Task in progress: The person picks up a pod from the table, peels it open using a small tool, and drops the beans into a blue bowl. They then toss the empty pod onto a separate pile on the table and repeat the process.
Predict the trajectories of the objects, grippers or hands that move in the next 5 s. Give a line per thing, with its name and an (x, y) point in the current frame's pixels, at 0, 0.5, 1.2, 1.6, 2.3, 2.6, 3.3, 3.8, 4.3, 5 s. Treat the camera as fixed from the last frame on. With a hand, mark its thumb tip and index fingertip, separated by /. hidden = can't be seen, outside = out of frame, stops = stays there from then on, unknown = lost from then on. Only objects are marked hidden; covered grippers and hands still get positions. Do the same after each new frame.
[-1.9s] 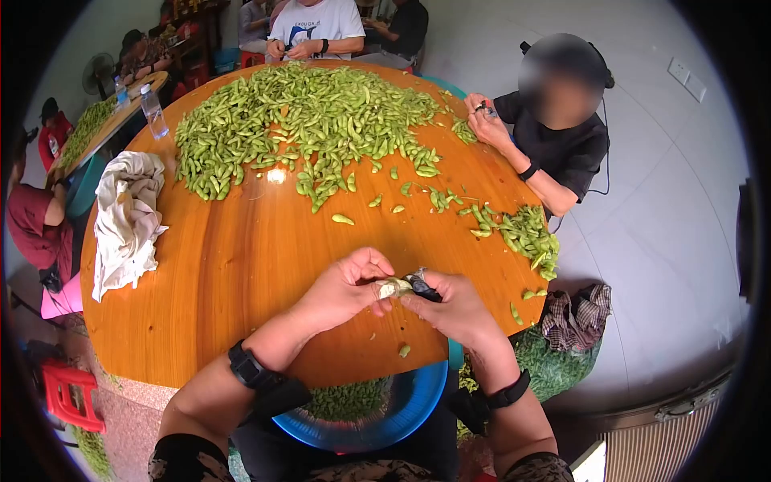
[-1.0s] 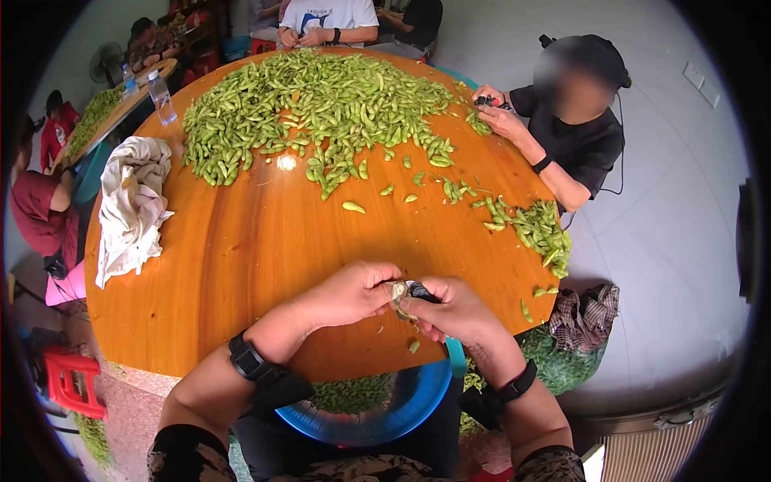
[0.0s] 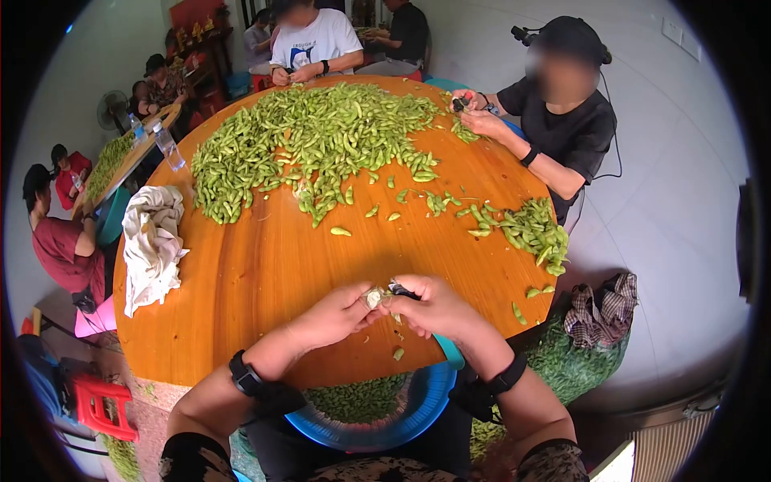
small peeling tool with teal handle: (406, 293) (457, 272) (409, 309) (404, 310) (402, 308) (406, 317) (467, 292) (462, 289) (408, 317) (397, 313)
green bean pod: (383, 296) (423, 260) stops
green bean pod: (341, 231) (341, 232) (377, 270) (375, 273) (372, 270) (378, 279) hidden hidden (467, 263) (467, 263)
green bean pod: hidden hidden hidden hidden hidden hidden (308, 215) (340, 220) (373, 279) (362, 275)
left hand: (377, 295)/(382, 311) (333, 239)/(337, 228) (370, 282)/(378, 263) (363, 288)/(368, 273) (363, 278)/(365, 268) (366, 294)/(363, 275) (330, 245)/(329, 241) (332, 229)/(331, 219) (367, 290)/(364, 282) (358, 287)/(366, 265)
right hand: (386, 305)/(387, 310) (451, 279)/(449, 270) (386, 285)/(380, 291) (380, 285)/(373, 288) (376, 283)/(370, 288) (381, 290)/(377, 292) (450, 268)/(443, 269) (444, 268)/(436, 270) (386, 288)/(381, 297) (373, 291)/(372, 301)

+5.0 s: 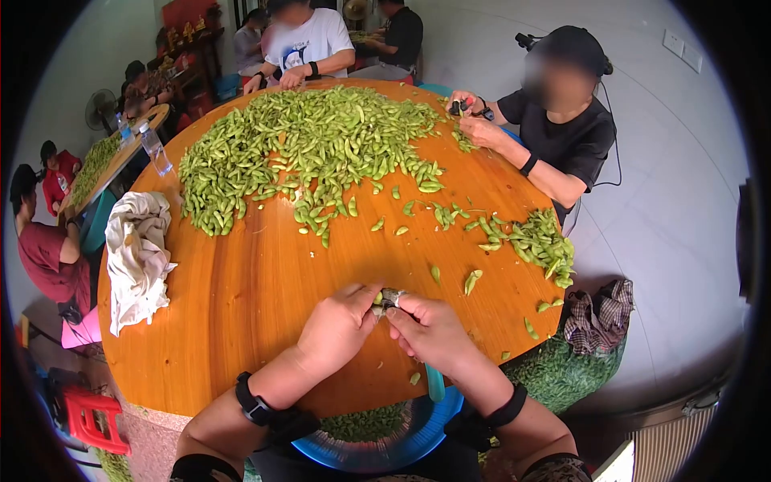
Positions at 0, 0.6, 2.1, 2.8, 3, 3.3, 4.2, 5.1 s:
small peeling tool with teal handle: (416, 337) (420, 334) (482, 312) (442, 343) (432, 343) (433, 338) (423, 338) (506, 312)
green bean pod: (378, 298) (378, 297) (455, 281) stops
green bean pod: hidden hidden (390, 231) (409, 299) (403, 298) (395, 292) (386, 287) (472, 280)
left hand: (371, 310)/(379, 286) (374, 310)/(384, 289) (377, 237)/(380, 232) (399, 317)/(412, 285) (390, 312)/(405, 286) (379, 301)/(402, 286) (382, 292)/(389, 287) (303, 239)/(300, 235)
right hand: (390, 315)/(388, 325) (395, 303)/(388, 306) (461, 284)/(451, 286) (417, 319)/(408, 326) (411, 309)/(402, 311) (411, 297)/(405, 302) (399, 302)/(391, 304) (494, 279)/(485, 279)

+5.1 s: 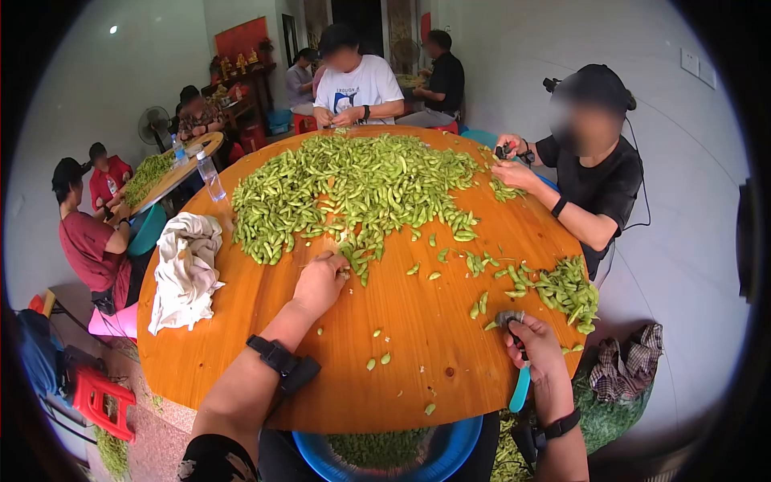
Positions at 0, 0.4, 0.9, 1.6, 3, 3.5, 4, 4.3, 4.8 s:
small peeling tool with teal handle: (523, 354) (522, 354) (518, 362) (448, 371) (440, 365) (447, 367) (449, 367) (438, 367) (451, 370)
green bean pod: hidden (346, 263) (371, 279) (416, 328) (406, 323) (415, 326) (413, 327) (408, 326) (430, 333)
left hand: (344, 276)/(342, 272) (349, 275)/(342, 270) (368, 285)/(369, 274) (410, 339)/(422, 320) (394, 321)/(407, 320) (393, 327)/(406, 328) (400, 336)/(407, 317) (403, 337)/(400, 315) (407, 361)/(417, 315)
right hand: (514, 323)/(505, 323) (515, 323)/(505, 323) (505, 331)/(495, 326) (426, 341)/(421, 347) (414, 334)/(407, 330) (423, 334)/(417, 329) (421, 336)/(414, 329) (408, 339)/(405, 334) (426, 337)/(431, 346)

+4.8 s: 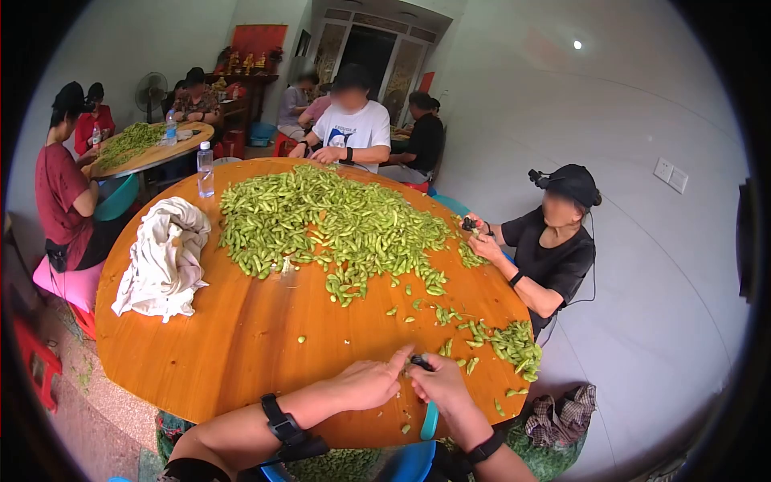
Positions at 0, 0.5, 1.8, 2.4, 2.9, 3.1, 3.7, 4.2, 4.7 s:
small peeling tool with teal handle: (429, 395) (471, 385) (472, 388) (435, 404) (432, 402) (435, 402) (430, 395) (450, 397) (465, 392)
green bean pod: (407, 365) (426, 354) stops
green bean pod: hidden hidden (386, 292) (409, 363) (405, 364) (407, 364) (403, 360) (426, 362) (434, 361)
left hand: (394, 385)/(406, 347) (386, 307)/(376, 307) (381, 294)/(381, 289) (404, 373)/(411, 364) (398, 374)/(401, 364) (400, 372)/(405, 364) (398, 363)/(405, 357) (384, 371)/(386, 363) (385, 331)/(384, 325)
right hand: (410, 367)/(413, 374) (461, 362)/(454, 359) (463, 362)/(458, 361) (418, 380)/(408, 373) (412, 380)/(405, 374) (416, 378)/(411, 375) (413, 367)/(408, 369) (433, 372)/(428, 372) (451, 370)/(445, 368)

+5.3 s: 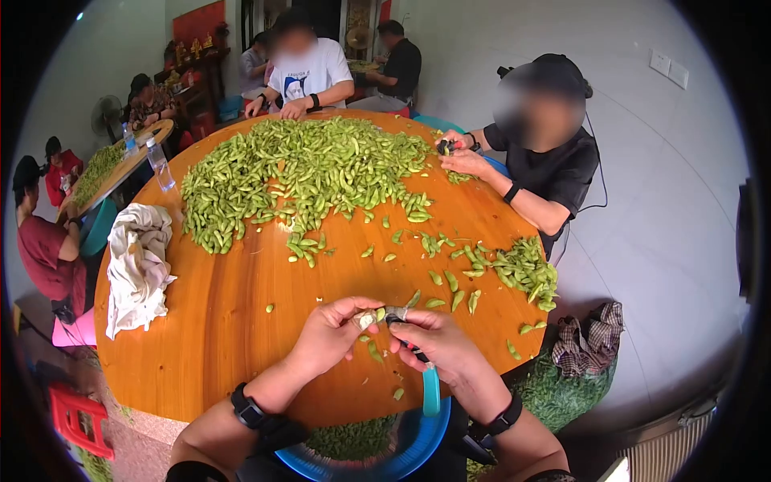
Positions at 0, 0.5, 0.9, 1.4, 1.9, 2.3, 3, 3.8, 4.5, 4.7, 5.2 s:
small peeling tool with teal handle: (422, 358) (412, 361) (412, 353) (405, 356) (401, 354) (429, 348) (410, 368) (402, 355) (472, 337) (466, 333) (407, 350)
green bean pod: (378, 315) (373, 315) (374, 306) (368, 307) (364, 308) (374, 295) (368, 315) (369, 310) (418, 297) stops
green bean pod: hidden hidden hidden hidden hidden hidden hidden hidden (312, 255) (333, 268) (373, 314)
left hand: (367, 316)/(380, 306) (367, 315)/(376, 312) (367, 318)/(374, 301) (359, 316)/(372, 302) (360, 309)/(372, 302) (337, 288)/(347, 281) (370, 319)/(375, 316) (367, 311)/(367, 322) (308, 264)/(314, 259) (328, 277)/(336, 268) (364, 321)/(374, 293)
right hand: (394, 324)/(384, 329) (388, 326)/(380, 329) (386, 317)/(381, 317) (380, 319)/(372, 317) (372, 318)/(368, 319) (407, 309)/(403, 304) (388, 328)/(383, 325) (373, 318)/(375, 319) (455, 313)/(447, 309) (443, 306)/(434, 305) (383, 320)/(381, 328)

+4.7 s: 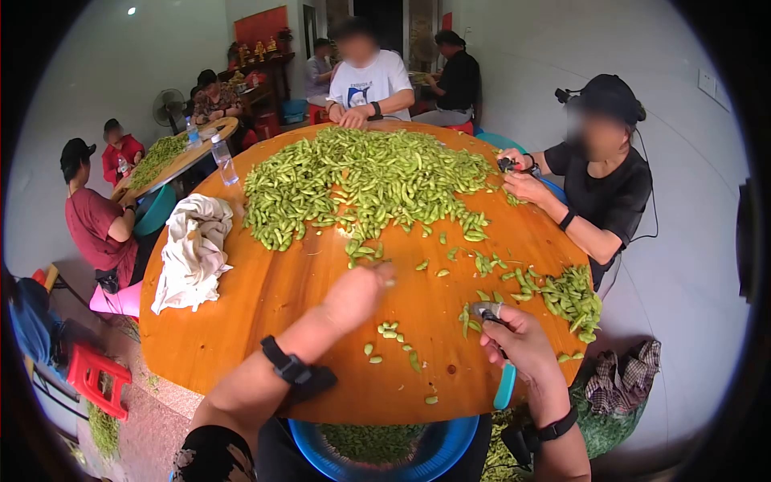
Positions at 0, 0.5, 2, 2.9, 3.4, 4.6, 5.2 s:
small peeling tool with teal handle: (504, 354) (445, 363) (443, 358) (449, 352) (444, 362) (449, 369) (528, 346)
green bean pod: (387, 277) (419, 326) (417, 313) (422, 306) (419, 309) (420, 317) hidden
left hand: (380, 285)/(389, 277) (409, 331)/(423, 305) (410, 320)/(428, 303) (412, 324)/(425, 301) (406, 325)/(420, 302) (415, 324)/(421, 325) (342, 261)/(349, 251)
right hand: (486, 326)/(478, 324) (427, 332)/(424, 339) (426, 322)/(421, 324) (433, 314)/(426, 313) (424, 326)/(417, 331) (430, 333)/(423, 335) (525, 346)/(528, 345)

